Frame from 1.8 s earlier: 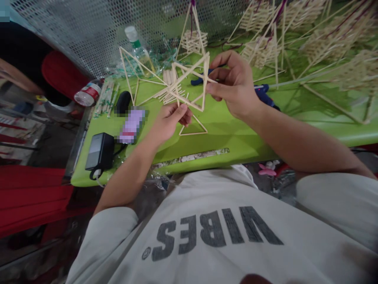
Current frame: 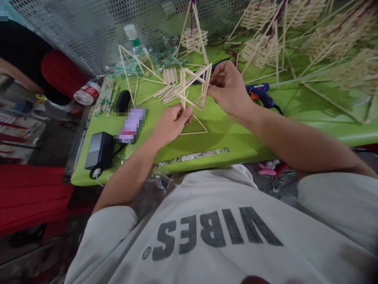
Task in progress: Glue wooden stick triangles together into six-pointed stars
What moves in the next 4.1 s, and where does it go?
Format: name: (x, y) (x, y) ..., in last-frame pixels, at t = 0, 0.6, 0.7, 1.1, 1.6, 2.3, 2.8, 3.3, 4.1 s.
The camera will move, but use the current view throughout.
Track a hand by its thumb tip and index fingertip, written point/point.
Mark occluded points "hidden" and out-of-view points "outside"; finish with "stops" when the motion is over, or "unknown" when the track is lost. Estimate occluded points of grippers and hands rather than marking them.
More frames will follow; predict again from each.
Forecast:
layered wooden stick star: (196, 85) (186, 79) (185, 79) (184, 77) (190, 80) (191, 79) (182, 79) (184, 80) (180, 76)
left hand: (195, 104)/(190, 119) (185, 92)/(185, 111) (185, 93)/(185, 111) (187, 93)/(184, 110) (188, 95)/(182, 118) (184, 90)/(179, 117) (186, 92)/(182, 115) (187, 97)/(182, 117) (179, 89)/(176, 113)
right hand: (192, 88)/(216, 77) (203, 79)/(218, 74) (202, 77)/(218, 76) (199, 79)/(212, 78) (201, 85)/(211, 85) (204, 68)/(214, 84) (202, 87)/(197, 84) (198, 89)/(202, 93) (197, 91)/(205, 96)

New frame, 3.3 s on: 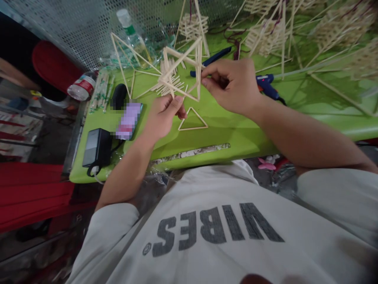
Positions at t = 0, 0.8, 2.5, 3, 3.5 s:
layered wooden stick star: (182, 71) (178, 66) (196, 73) (192, 69) (186, 68)
left hand: (185, 90)/(181, 112) (177, 81)/(175, 108) (187, 99)/(180, 113) unknown
right hand: (197, 81)/(201, 86) (196, 83)/(205, 89) (195, 96)/(195, 88) (198, 94)/(205, 84) (199, 85)/(214, 80)

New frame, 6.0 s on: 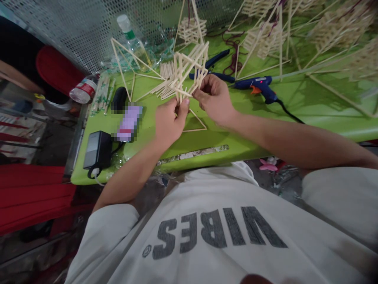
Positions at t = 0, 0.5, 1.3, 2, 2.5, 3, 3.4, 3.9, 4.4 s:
layered wooden stick star: (190, 73) (198, 73) (184, 70) (193, 75) (183, 73) (177, 78) (174, 78) (145, 72) (156, 94)
left hand: (190, 97)/(186, 113) (193, 101)/(184, 115) (187, 94)/(186, 112) (184, 100)/(179, 107) (173, 94)/(169, 91) (170, 96)/(169, 94) (168, 84)/(171, 91) (149, 80)/(142, 82) (171, 98)/(159, 96)
right hand: (185, 84)/(202, 91) (189, 81)/(200, 88) (190, 84)/(203, 87) (184, 80)/(198, 95) (208, 49)/(220, 87) (194, 66)/(209, 86) (194, 68)/(206, 84) (194, 109)/(199, 108) (202, 127)/(203, 131)

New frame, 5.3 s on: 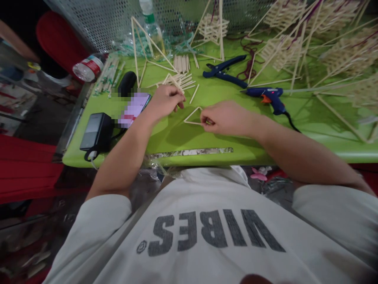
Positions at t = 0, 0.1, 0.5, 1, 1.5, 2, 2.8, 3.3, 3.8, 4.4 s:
single wooden stick triangle: (197, 118) (197, 116) (203, 110) (203, 86) (205, 74) (208, 72) (213, 65) (210, 69) (208, 70) (158, 36)
left hand: (183, 100)/(184, 102) (183, 104)/(187, 102) (191, 111)/(195, 108) (196, 92)/(189, 97) (200, 88)/(195, 88) (213, 104)/(199, 107) (178, 62)/(178, 86) (180, 70)/(180, 85) (199, 100)/(198, 94) (167, 62)/(170, 71)
right hand: (207, 125)/(206, 128) (208, 123)/(207, 125) (205, 115)/(215, 114) (242, 41)/(229, 72) (202, 88)/(205, 95) (206, 89)/(205, 97) (210, 85)/(210, 96) (209, 85)/(209, 95) (207, 85)/(210, 97) (193, 173)/(173, 147)

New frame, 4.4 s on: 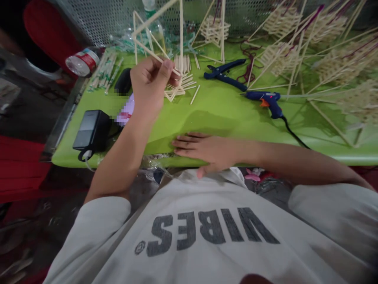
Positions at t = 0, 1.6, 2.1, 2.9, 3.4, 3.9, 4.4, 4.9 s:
single wooden stick triangle: (164, 33) (174, 42) (175, 48) (171, 47) (183, 49) (199, 64) (212, 68) (222, 70)
left hand: (172, 60)/(173, 70) (180, 62)/(178, 76) (180, 64)/(179, 80) (181, 61)/(179, 78) (187, 64)/(186, 80) (197, 80)/(193, 92) (179, 84)/(176, 76) (173, 102)/(163, 78)

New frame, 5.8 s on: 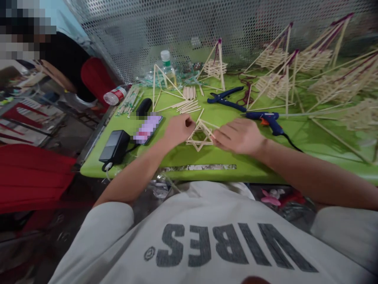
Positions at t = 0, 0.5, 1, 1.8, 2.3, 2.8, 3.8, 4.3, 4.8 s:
single wooden stick triangle: (203, 133) (202, 137) (198, 136) (198, 136) (198, 136) (198, 136) (205, 142) (206, 143) (208, 140)
left hand: (195, 124)/(190, 126) (197, 123)/(189, 123) (216, 107)/(208, 115) (191, 72)/(185, 81) (199, 102)/(196, 105) (187, 138)/(194, 129) (189, 141)/(191, 148) (186, 143)/(192, 151) (190, 140)/(195, 151)
right hand: (212, 135)/(219, 140) (201, 144)/(203, 146) (201, 158)/(192, 149) (193, 193)/(183, 179) (192, 190)/(185, 174) (215, 131)/(206, 129) (214, 137)/(209, 141) (221, 137)/(212, 145) (222, 135)/(214, 142)

